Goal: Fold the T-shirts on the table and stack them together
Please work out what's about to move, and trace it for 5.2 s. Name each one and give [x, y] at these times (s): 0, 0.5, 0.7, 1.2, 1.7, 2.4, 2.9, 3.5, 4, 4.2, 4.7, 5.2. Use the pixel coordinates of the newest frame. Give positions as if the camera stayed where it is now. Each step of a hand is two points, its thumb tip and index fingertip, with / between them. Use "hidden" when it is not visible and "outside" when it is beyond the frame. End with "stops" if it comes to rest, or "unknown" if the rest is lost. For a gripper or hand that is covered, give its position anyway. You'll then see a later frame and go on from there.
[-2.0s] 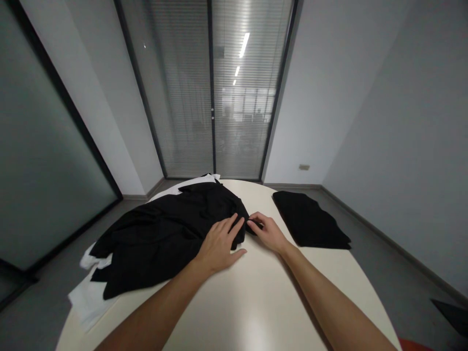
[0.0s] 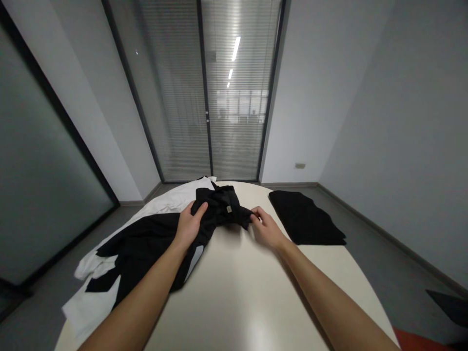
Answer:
black T-shirt with grey Nike logo: [197, 232] [215, 220] [222, 225] [223, 240] [220, 233] [222, 227] [227, 215] [227, 216] [225, 216] stops
left hand: [208, 203]/[206, 203] [178, 194]/[176, 193] [188, 198]/[181, 191] [196, 237]/[191, 217] [205, 213]/[190, 192] [207, 218]/[208, 212] [209, 222]/[187, 194] [204, 230]/[207, 217] [179, 211]/[180, 206] [203, 219]/[203, 211] [207, 221]/[211, 223] [199, 220]/[204, 220]
right hand: [251, 216]/[250, 218] [290, 181]/[279, 185] [288, 187]/[288, 176] [279, 230]/[284, 222] [281, 194]/[288, 181] [266, 224]/[263, 212] [272, 198]/[288, 179] [254, 223]/[251, 221] [278, 196]/[276, 195] [266, 207]/[269, 194] [263, 223]/[257, 207] [268, 201]/[269, 205]

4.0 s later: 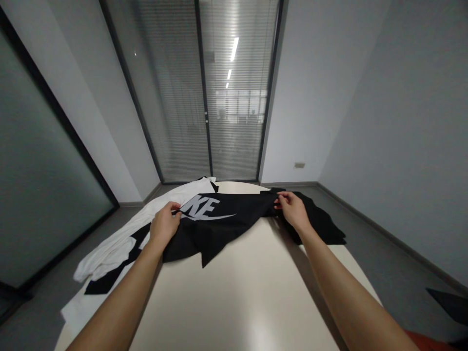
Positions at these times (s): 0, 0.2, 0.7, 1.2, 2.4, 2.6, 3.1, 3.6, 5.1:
black T-shirt with grey Nike logo: [225, 216] [226, 220] [226, 218] [226, 219] [226, 219] [230, 215] [234, 213] [236, 214] [232, 220]
left hand: [179, 211]/[180, 207] [203, 219]/[203, 211] [208, 222]/[211, 223] [200, 220]/[204, 221] [212, 225]/[215, 215] [228, 237]/[229, 222] [234, 234]/[234, 221] [235, 230]/[231, 217] [215, 229]/[220, 222]
right hand: [278, 195]/[277, 194] [267, 207]/[269, 194] [263, 222]/[258, 207] [269, 201]/[270, 205] [255, 214]/[256, 217] [251, 218]/[253, 222] [249, 227]/[250, 230] [241, 232]/[245, 231] [272, 186]/[274, 191]

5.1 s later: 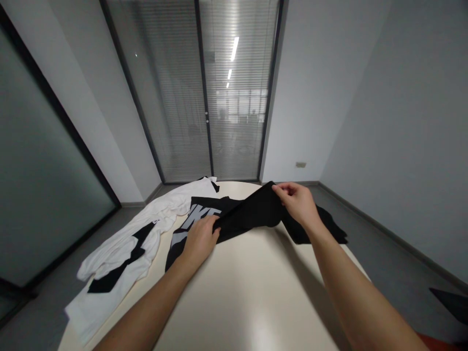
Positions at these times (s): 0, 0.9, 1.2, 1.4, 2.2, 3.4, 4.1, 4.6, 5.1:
black T-shirt with grey Nike logo: [233, 219] [233, 217] [233, 221] [232, 215] [232, 216] [238, 239] [236, 236] [236, 236] [240, 256]
left hand: [216, 229]/[221, 222] [222, 225]/[221, 229] [208, 235]/[214, 228] [198, 218]/[203, 211] [195, 206]/[198, 207] [230, 277]/[234, 260] [226, 244]/[223, 249] [224, 243]/[223, 246] [235, 280]/[238, 273]
right hand: [273, 186]/[275, 191] [288, 187]/[293, 190] [296, 182]/[299, 185] [299, 181]/[302, 185] [290, 188]/[292, 191] [270, 253]/[266, 241] [272, 258]/[268, 251] [271, 241]/[269, 238] [260, 235]/[262, 237]

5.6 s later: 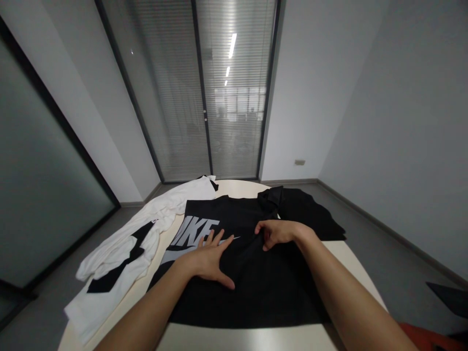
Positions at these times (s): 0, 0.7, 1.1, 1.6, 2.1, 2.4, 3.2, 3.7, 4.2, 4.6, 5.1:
black T-shirt with grey Nike logo: [238, 263] [243, 283] [244, 293] [236, 280] [232, 280] [231, 274] [230, 249] [232, 253] [233, 274] [231, 258] [233, 266]
left hand: [234, 293]/[233, 236] outside/[238, 258] [247, 281]/[238, 259] [227, 241]/[220, 225] [211, 228]/[204, 221] [195, 219]/[190, 208] [190, 204]/[181, 189] [221, 229]/[219, 216] [242, 258]/[250, 236] outside/[300, 305] [236, 238]/[233, 227]
right hand: [267, 252]/[256, 235] [271, 286]/[262, 255] [255, 275]/[257, 264] [239, 239]/[241, 222] [235, 244]/[240, 228] [264, 205]/[268, 196] [273, 192]/[278, 180] [283, 196]/[284, 196] [284, 197]/[293, 193] [287, 199]/[290, 194] [253, 223]/[255, 212]

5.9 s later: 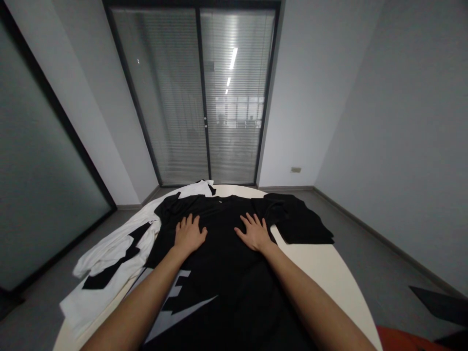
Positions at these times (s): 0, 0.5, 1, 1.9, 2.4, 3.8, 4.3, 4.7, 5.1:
left hand: [204, 228]/[198, 217] [217, 230]/[211, 219] [217, 230]/[211, 219] unknown
right hand: [235, 228]/[241, 216] [275, 207]/[281, 206] [282, 213]/[288, 207] [277, 207]/[284, 198] [278, 210]/[280, 202] [244, 223]/[252, 213] [242, 216]/[250, 206] [238, 213]/[247, 205] [236, 210]/[247, 200]

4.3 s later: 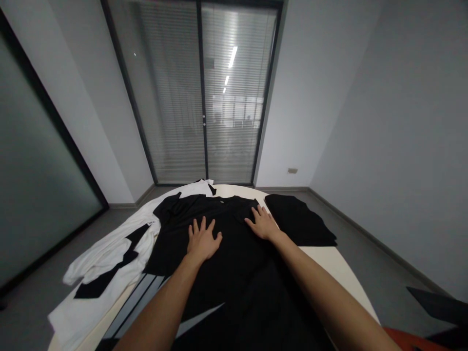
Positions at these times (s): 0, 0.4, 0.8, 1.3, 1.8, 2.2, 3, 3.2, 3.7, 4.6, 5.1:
black T-shirt with grey Nike logo: [224, 270] [224, 269] [223, 268] [224, 268] [227, 274] [222, 270] [227, 270] [229, 273] [225, 278] [217, 284] [220, 287]
left hand: [219, 233]/[213, 221] [220, 232]/[213, 220] [220, 232]/[214, 220] [221, 230]/[214, 218] [225, 231]/[226, 223] [281, 307]/[285, 274] outside outside [243, 278]/[249, 251] [222, 251]/[227, 247] [229, 251]/[233, 241]
right hand: [246, 218]/[253, 208] [241, 214]/[249, 207] [239, 211]/[249, 202] [254, 205]/[254, 201] [274, 232]/[272, 226] [277, 227]/[272, 224] [278, 230]/[273, 220] [277, 229]/[272, 222] [273, 226]/[273, 221] [233, 234]/[230, 227] [249, 295]/[256, 295]

